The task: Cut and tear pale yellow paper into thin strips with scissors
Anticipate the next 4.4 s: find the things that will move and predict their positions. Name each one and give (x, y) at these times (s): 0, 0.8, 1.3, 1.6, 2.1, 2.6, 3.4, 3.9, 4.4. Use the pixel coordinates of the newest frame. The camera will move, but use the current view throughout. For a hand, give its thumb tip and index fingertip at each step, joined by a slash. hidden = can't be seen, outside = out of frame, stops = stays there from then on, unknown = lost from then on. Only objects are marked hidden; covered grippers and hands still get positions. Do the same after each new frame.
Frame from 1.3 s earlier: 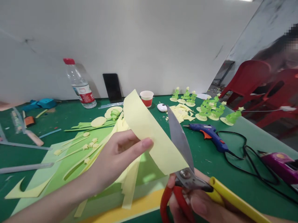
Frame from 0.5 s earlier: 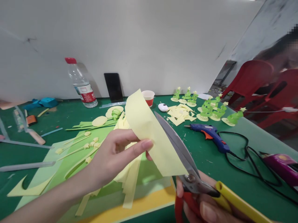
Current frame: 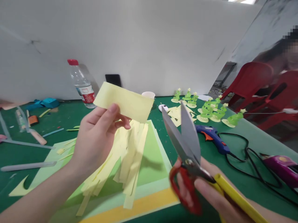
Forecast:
scissors with red and yellow handles: (196, 170) (188, 151) (193, 164) stops
pale yellow paper piece: (124, 103) (147, 121) (164, 107) (170, 121) (161, 143) (157, 151) (173, 137) (156, 136) (156, 139)
left hand: (122, 106)/(127, 115) (147, 126)/(145, 144) (133, 125)/(131, 162) (160, 138)/(157, 113) (157, 132)/(164, 125) (166, 140)/(165, 138) (187, 202)/(188, 166) (149, 127)/(141, 146) (148, 127)/(142, 145)
right hand: (182, 167)/(177, 164) (178, 145)/(173, 140) (176, 105)/(184, 119) (171, 107)/(177, 119) (165, 102)/(172, 121) (161, 108)/(169, 116) (170, 98)/(169, 106) (161, 111)/(164, 120) (162, 111)/(170, 123)

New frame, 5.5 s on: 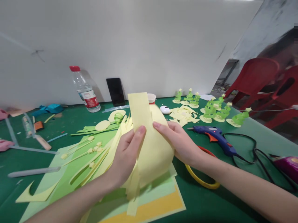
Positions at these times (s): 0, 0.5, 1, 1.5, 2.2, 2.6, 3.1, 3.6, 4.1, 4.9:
pale yellow paper piece: (151, 141) (152, 156) (157, 143) (158, 150) (159, 143) (158, 145) (158, 137) (157, 138) (157, 138) (155, 134)
left hand: (147, 127)/(150, 142) (152, 132)/(157, 149) (151, 130)/(146, 152) (151, 129)/(156, 147) (148, 129)/(145, 148) (146, 128)/(147, 146) (148, 131)/(143, 151) (148, 132)/(148, 154) (146, 132)/(142, 157) (147, 130)/(143, 149)
right hand: (152, 123)/(151, 136) (155, 123)/(160, 144) (156, 119)/(158, 132) (159, 118)/(168, 133) (159, 116)/(164, 130) (160, 116)/(162, 129) (162, 115)/(164, 128) (162, 115)/(165, 129) (164, 114)/(166, 128) (160, 117)/(161, 126)

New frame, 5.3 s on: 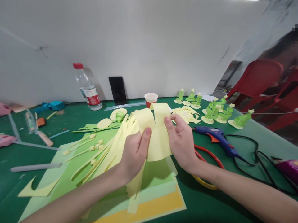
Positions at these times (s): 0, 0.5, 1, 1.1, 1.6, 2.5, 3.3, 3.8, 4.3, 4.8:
pale yellow paper piece: (156, 131) (152, 133) (147, 126) (144, 125) (141, 126) (162, 137) (151, 131) (156, 133) (157, 135) (156, 138)
pale yellow paper strip: hidden (168, 121) (164, 120) (167, 118) (158, 155) hidden (160, 164) stops
left hand: (149, 130)/(145, 150) (156, 133)/(151, 150) (151, 130)/(148, 151) (150, 128)/(147, 149) (147, 128)/(144, 153) (172, 174)/(163, 177) (154, 127)/(151, 117) (161, 138)/(157, 121) (158, 139)/(155, 122) (166, 142)/(160, 122)
right hand: (165, 117)/(164, 125) (171, 110)/(169, 117) (164, 112)/(166, 115) (167, 109)/(168, 112) (157, 161)/(148, 164) (165, 129)/(169, 129) (154, 130)/(161, 140) (152, 136)/(158, 151) (151, 140)/(176, 142) (159, 139)/(165, 143)

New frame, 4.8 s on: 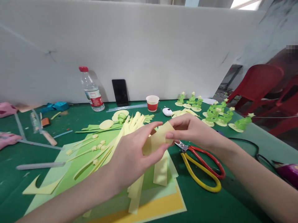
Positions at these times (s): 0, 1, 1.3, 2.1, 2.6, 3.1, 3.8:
pale yellow paper piece: (157, 139) (145, 160) (147, 163) (151, 166) (149, 166) (152, 165) (154, 167)
left hand: (167, 143)/(162, 123) (168, 143)/(178, 159) (173, 148)/(177, 163) (158, 135)/(165, 139) (159, 137)/(157, 141) (160, 137)/(158, 139) (160, 134)/(165, 139)

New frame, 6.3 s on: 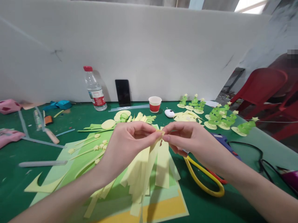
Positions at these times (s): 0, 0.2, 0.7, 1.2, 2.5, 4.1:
pale yellow paper piece: (150, 166) (150, 166) (153, 166) (154, 166) (147, 168) (150, 157)
left hand: (163, 133)/(162, 139) (164, 133)/(163, 138) (163, 133)/(162, 139) (162, 132)/(162, 141) (166, 137)/(165, 150) (169, 144)/(160, 150)
right hand: (161, 137)/(162, 143) (160, 137)/(161, 142) (160, 135)/(163, 143) (161, 136)/(162, 142) (165, 137)/(173, 141) (196, 123)/(199, 137)

